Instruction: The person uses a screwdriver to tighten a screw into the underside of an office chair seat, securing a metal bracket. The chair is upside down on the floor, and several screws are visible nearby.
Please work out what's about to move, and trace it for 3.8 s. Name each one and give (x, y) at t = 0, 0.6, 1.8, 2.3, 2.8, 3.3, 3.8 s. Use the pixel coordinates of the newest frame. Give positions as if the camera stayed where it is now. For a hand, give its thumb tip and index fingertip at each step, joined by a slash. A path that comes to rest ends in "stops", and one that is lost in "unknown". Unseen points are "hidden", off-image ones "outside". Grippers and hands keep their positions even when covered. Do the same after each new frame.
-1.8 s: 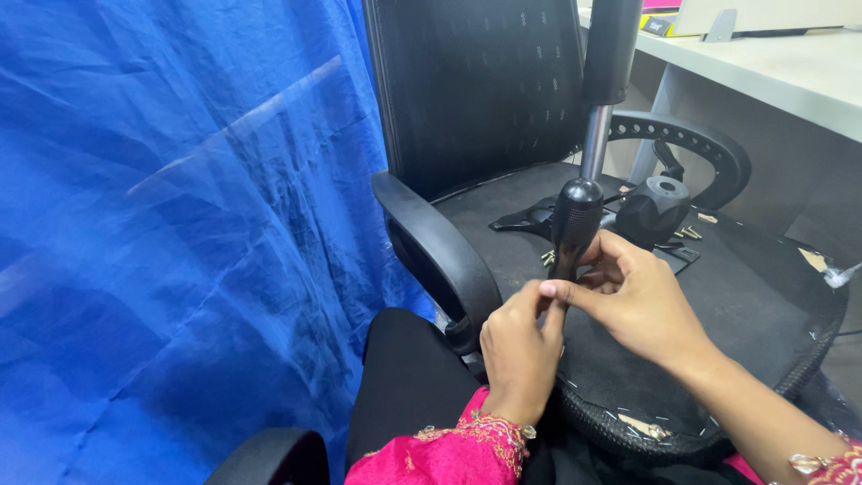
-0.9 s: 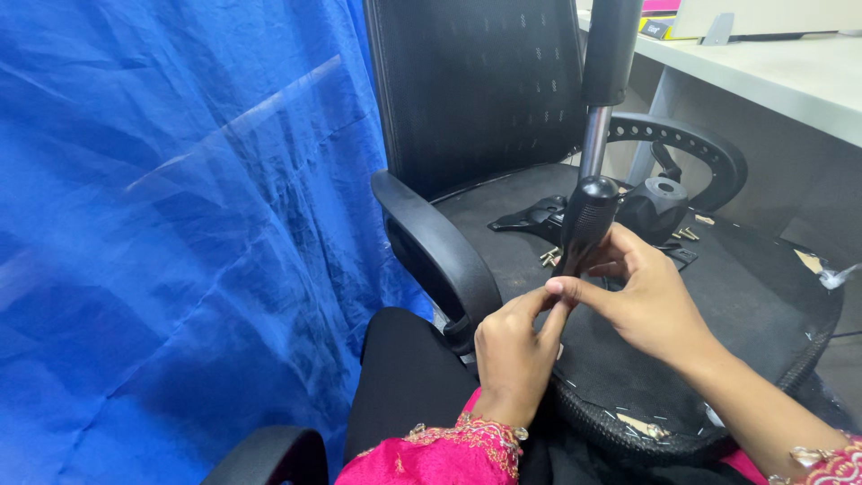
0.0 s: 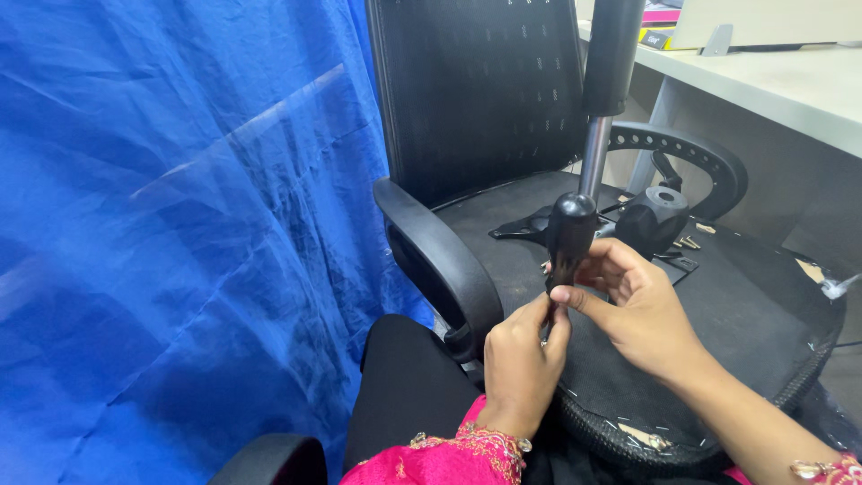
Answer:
left hand: (564, 308)/(556, 297) (557, 313)/(560, 310) (560, 311)/(551, 297) (561, 314)/(561, 307) (556, 312)/(550, 292) (547, 310)/(546, 312) (563, 319)/(553, 304)
right hand: (561, 293)/(564, 259) (569, 298)/(556, 243) (554, 299)/(568, 248) (576, 278)/(549, 257) (557, 293)/(564, 275) (563, 297)/(542, 253) (556, 294)/(569, 263)

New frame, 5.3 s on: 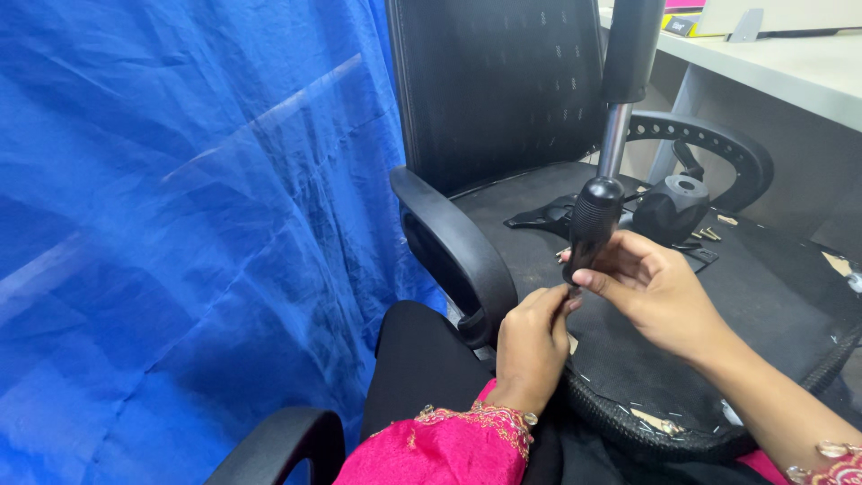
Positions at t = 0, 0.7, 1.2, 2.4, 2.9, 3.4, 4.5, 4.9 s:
right hand: (584, 277)/(576, 247) (587, 276)/(565, 243) (571, 280)/(576, 262) (580, 271)/(561, 244) (573, 280)/(570, 251) (583, 270)/(567, 242) (582, 281)/(566, 246) (568, 286)/(564, 244)

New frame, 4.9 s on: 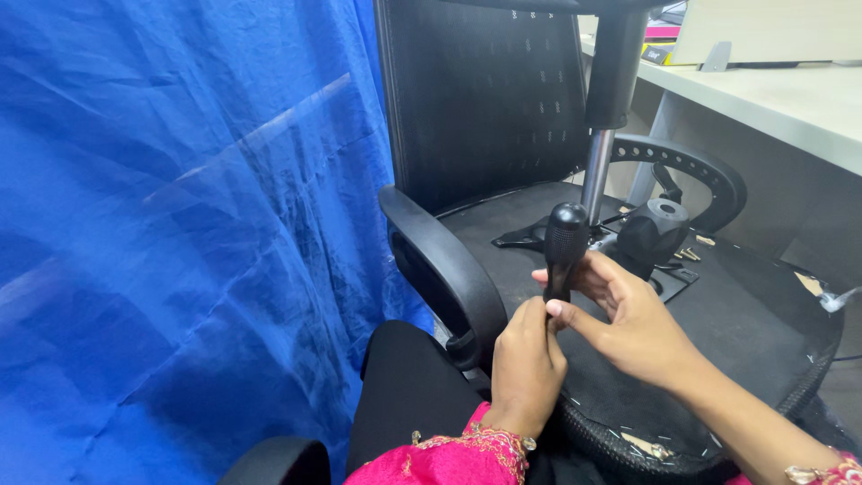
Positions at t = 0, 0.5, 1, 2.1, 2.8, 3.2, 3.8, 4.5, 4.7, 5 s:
black-handled screwdriver: (559, 273) (577, 274) (577, 280) (587, 280) (560, 285) (565, 290) (564, 296) (569, 284) (571, 284) (565, 287)
left hand: (552, 318)/(549, 315) (564, 319)/(563, 311) (565, 315)/(567, 306) (576, 313)/(568, 295) (555, 318)/(559, 303) (563, 322)/(563, 314) (560, 324)/(564, 314) (557, 322)/(558, 321) (557, 324)/(557, 326) (554, 331)/(562, 325)
right hand: (554, 309)/(549, 267) (568, 304)/(571, 264) (562, 307)/(559, 269) (563, 308)/(569, 277) (565, 311)/(554, 285) (553, 316)/(561, 286) (564, 320)/(538, 289) (554, 313)/(558, 284) (560, 314)/(546, 261) (564, 314)/(556, 273)

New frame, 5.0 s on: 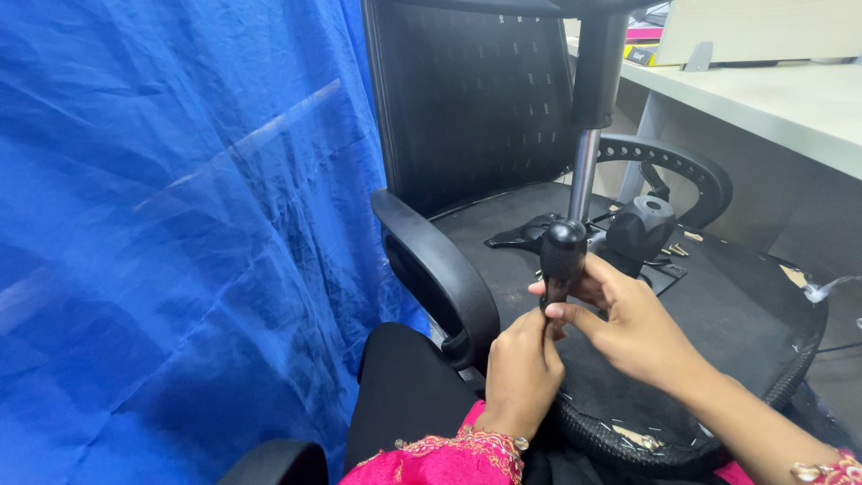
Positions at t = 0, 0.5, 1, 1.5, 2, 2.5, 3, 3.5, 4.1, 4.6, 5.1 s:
black-handled screwdriver: (558, 284) (545, 283) (542, 287) (556, 292) (549, 279) (548, 280) (541, 288) (545, 289) (546, 286) (543, 296) (534, 286)
right hand: (557, 311)/(548, 270) (531, 309)/(550, 285) (539, 317)/(521, 270) (542, 317)/(547, 295) (531, 305)/(553, 286) (548, 305)/(543, 278) (539, 310)/(542, 278) (554, 309)/(531, 276) (543, 316)/(524, 269) (543, 322)/(532, 294) (550, 307)/(521, 261)

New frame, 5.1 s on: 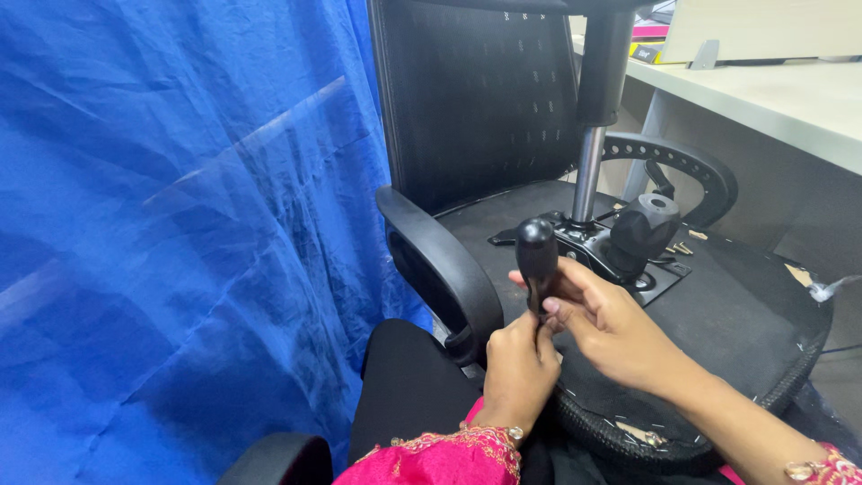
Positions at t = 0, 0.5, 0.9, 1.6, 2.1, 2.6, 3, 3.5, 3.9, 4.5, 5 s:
black-handled screwdriver: (537, 284) (531, 287) (538, 282) (542, 275) (526, 282) (509, 294) (537, 274) (534, 282) (535, 280) (550, 287) (526, 280)
left hand: (547, 323)/(550, 322) (544, 327)/(548, 323) (544, 329)/(550, 317) (544, 329)/(550, 321) (538, 330)/(551, 324) (535, 324)/(534, 330) (543, 319)/(547, 317) (544, 325)/(553, 319) (547, 325)/(554, 323) (548, 329)/(548, 329) (540, 327)/(544, 323)
right hand: (554, 305)/(524, 259) (547, 298)/(523, 268) (547, 296)/(536, 264) (542, 294)/(536, 258) (537, 292)/(506, 279) (524, 306)/(502, 276) (522, 295)/(541, 264) (541, 306)/(504, 276) (541, 300)/(508, 277) (549, 304)/(544, 275) (535, 299)/(500, 263)

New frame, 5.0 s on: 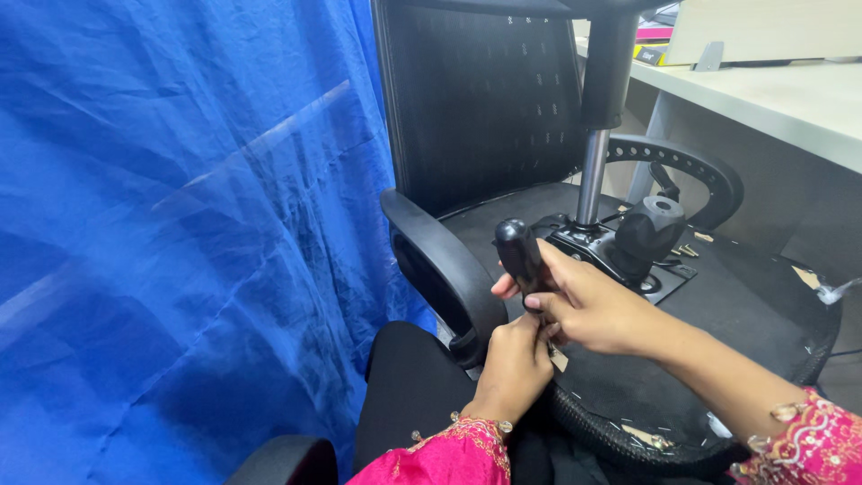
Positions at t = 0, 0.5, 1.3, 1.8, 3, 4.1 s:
black-handled screwdriver: (529, 282) (528, 284) (535, 281) (536, 283) (553, 277) (554, 262)
left hand: (544, 329)/(547, 325) (541, 314)/(541, 308) (563, 271)/(542, 251) (562, 272)/(560, 275) (577, 296)/(581, 302) (578, 275)/(578, 283)
right hand: (538, 301)/(503, 265) (530, 299)/(504, 261) (504, 270)/(509, 228) (505, 267)/(512, 228) (537, 204)/(547, 256) (534, 181)/(560, 239)

